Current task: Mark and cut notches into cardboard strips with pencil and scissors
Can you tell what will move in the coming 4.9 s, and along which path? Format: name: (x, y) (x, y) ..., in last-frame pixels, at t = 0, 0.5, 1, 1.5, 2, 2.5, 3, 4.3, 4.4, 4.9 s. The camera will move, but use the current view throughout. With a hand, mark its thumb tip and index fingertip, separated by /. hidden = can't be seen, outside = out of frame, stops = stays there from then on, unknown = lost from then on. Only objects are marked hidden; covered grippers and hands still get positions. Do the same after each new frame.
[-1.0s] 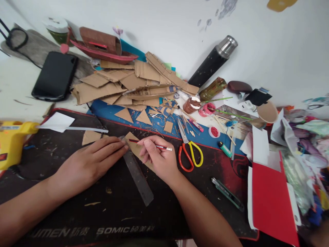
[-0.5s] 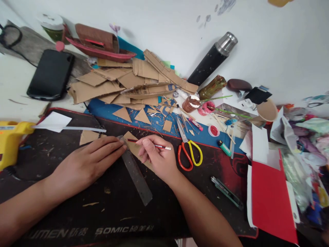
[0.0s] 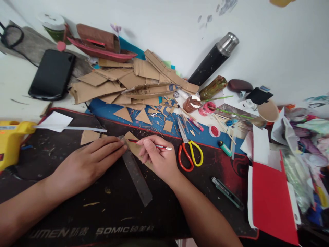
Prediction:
red pencil: (150, 144) (148, 144) (146, 143) (147, 144) (152, 148) (159, 150) (166, 147) (152, 175) (153, 174) (181, 152)
clear plastic ruler: (135, 172) (135, 172) (135, 171) (135, 172) (135, 172) (135, 171) (145, 196) (141, 196) (136, 196) (152, 193)
left hand: (110, 161)/(128, 148) (108, 159)/(129, 148) (108, 158)/(129, 148) (109, 158)/(129, 148) (109, 158)/(129, 147) (110, 158)/(128, 148) (118, 180)/(127, 176) (125, 171)/(130, 173) (114, 166)/(118, 170) (111, 170)/(131, 171)
right hand: (144, 138)/(136, 146) (141, 138)/(134, 145) (140, 139)/(133, 144) (141, 138)/(135, 146) (147, 140)/(139, 152) (156, 139)/(148, 154) (170, 133)/(158, 146) (163, 161)/(147, 174) (163, 160)/(148, 173) (189, 138)/(175, 150)

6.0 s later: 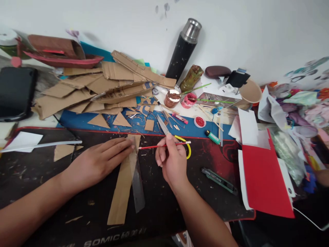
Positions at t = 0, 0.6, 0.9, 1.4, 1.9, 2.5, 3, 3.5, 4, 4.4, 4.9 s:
red pencil: (163, 145) (163, 146) (162, 146) (162, 146) (162, 146) (161, 146) (161, 146) (162, 146) (162, 147) (154, 147) (152, 148)
left hand: (117, 158)/(135, 148) (117, 159)/(134, 148) (119, 159)/(134, 147) (126, 157)/(139, 148) (127, 158)/(135, 150) (128, 158)/(135, 149) stops
right hand: (169, 131)/(158, 146) (168, 132)/(157, 147) (166, 132)/(156, 147) (166, 132)/(156, 147) (167, 132)/(156, 147) (166, 132)/(156, 148) (165, 132)/(155, 147) (166, 132)/(156, 146) (160, 136)/(151, 147) (150, 141)/(140, 147) (147, 143)/(138, 146)

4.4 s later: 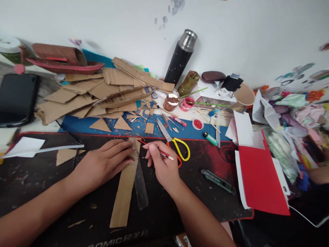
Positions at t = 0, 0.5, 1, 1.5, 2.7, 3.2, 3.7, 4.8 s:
red pencil: (155, 150) (153, 150) (152, 151) (154, 160) (162, 155) (159, 156) (147, 170) (146, 167)
clear plastic ruler: (138, 174) (138, 174) (137, 174) (138, 175) (143, 174) (143, 169) (130, 164) (133, 162)
left hand: (132, 160)/(135, 152) (131, 160)/(136, 152) (131, 160)/(135, 152) (131, 159)/(136, 152) (132, 166)/(133, 163) (134, 185)/(139, 176) (119, 183)/(132, 174) (123, 188)/(134, 177)
right hand: (151, 143)/(142, 149) (148, 145)/(140, 148) (146, 148)/(139, 153) (144, 152)/(142, 162) (158, 144)/(151, 155) (152, 147)/(148, 156) (130, 180)/(134, 170) (139, 173)/(137, 171)

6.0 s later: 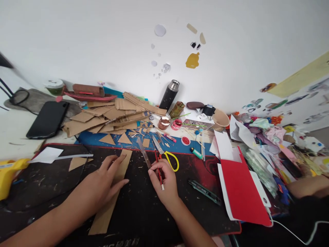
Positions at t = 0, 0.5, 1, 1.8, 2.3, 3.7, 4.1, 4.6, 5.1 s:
red pencil: (159, 170) (152, 173) (148, 172) (154, 168) (156, 166) (152, 165) stops
clear plastic ruler: (148, 162) (139, 166) (135, 168) (138, 184) stops
long cardboard strip: (114, 190) (115, 193) (117, 192) (140, 185) stops
left hand: (123, 174)/(124, 154) (116, 185)/(120, 175) (124, 179)/(136, 167) (135, 188)/(145, 176) (126, 184)/(135, 171) (125, 181)/(134, 164) stops
right hand: (151, 170)/(151, 171) (144, 175)/(143, 176) (141, 173)/(139, 175) (148, 167)/(147, 168) (149, 165)/(148, 166) (149, 159)/(144, 165) stops

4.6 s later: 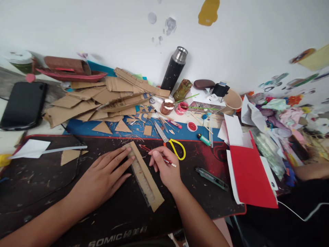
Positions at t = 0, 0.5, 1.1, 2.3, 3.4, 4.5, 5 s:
left hand: (128, 172)/(137, 157) (129, 172)/(136, 157) (128, 171)/(136, 157) (127, 170)/(134, 163) stops

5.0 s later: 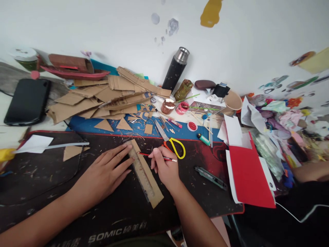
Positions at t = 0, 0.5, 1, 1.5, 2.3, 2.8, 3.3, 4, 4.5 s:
red pencil: (157, 157) (160, 157) (164, 161) (159, 164) (162, 161) (164, 162) (166, 161) (164, 162) (162, 163)
clear plastic ruler: (140, 172) (139, 177) (136, 174) (131, 172) (133, 177) stops
long cardboard strip: (144, 173) (144, 174) (138, 177) (133, 174) (130, 174) stops
left hand: (128, 168)/(134, 160) (125, 166)/(138, 157) (139, 178)/(147, 172) (125, 178)/(140, 170) (133, 173)/(139, 166) (147, 156)/(140, 161) (130, 127)/(138, 125) (136, 124)/(136, 128) (136, 131)/(135, 133)
right hand: (155, 147)/(149, 159) (158, 149)/(152, 157) (165, 152)/(157, 160) (161, 156)/(153, 163) (167, 152)/(156, 160) (166, 153)/(154, 161) (173, 151)/(160, 160) (170, 153)/(157, 161) (163, 156)/(152, 165)

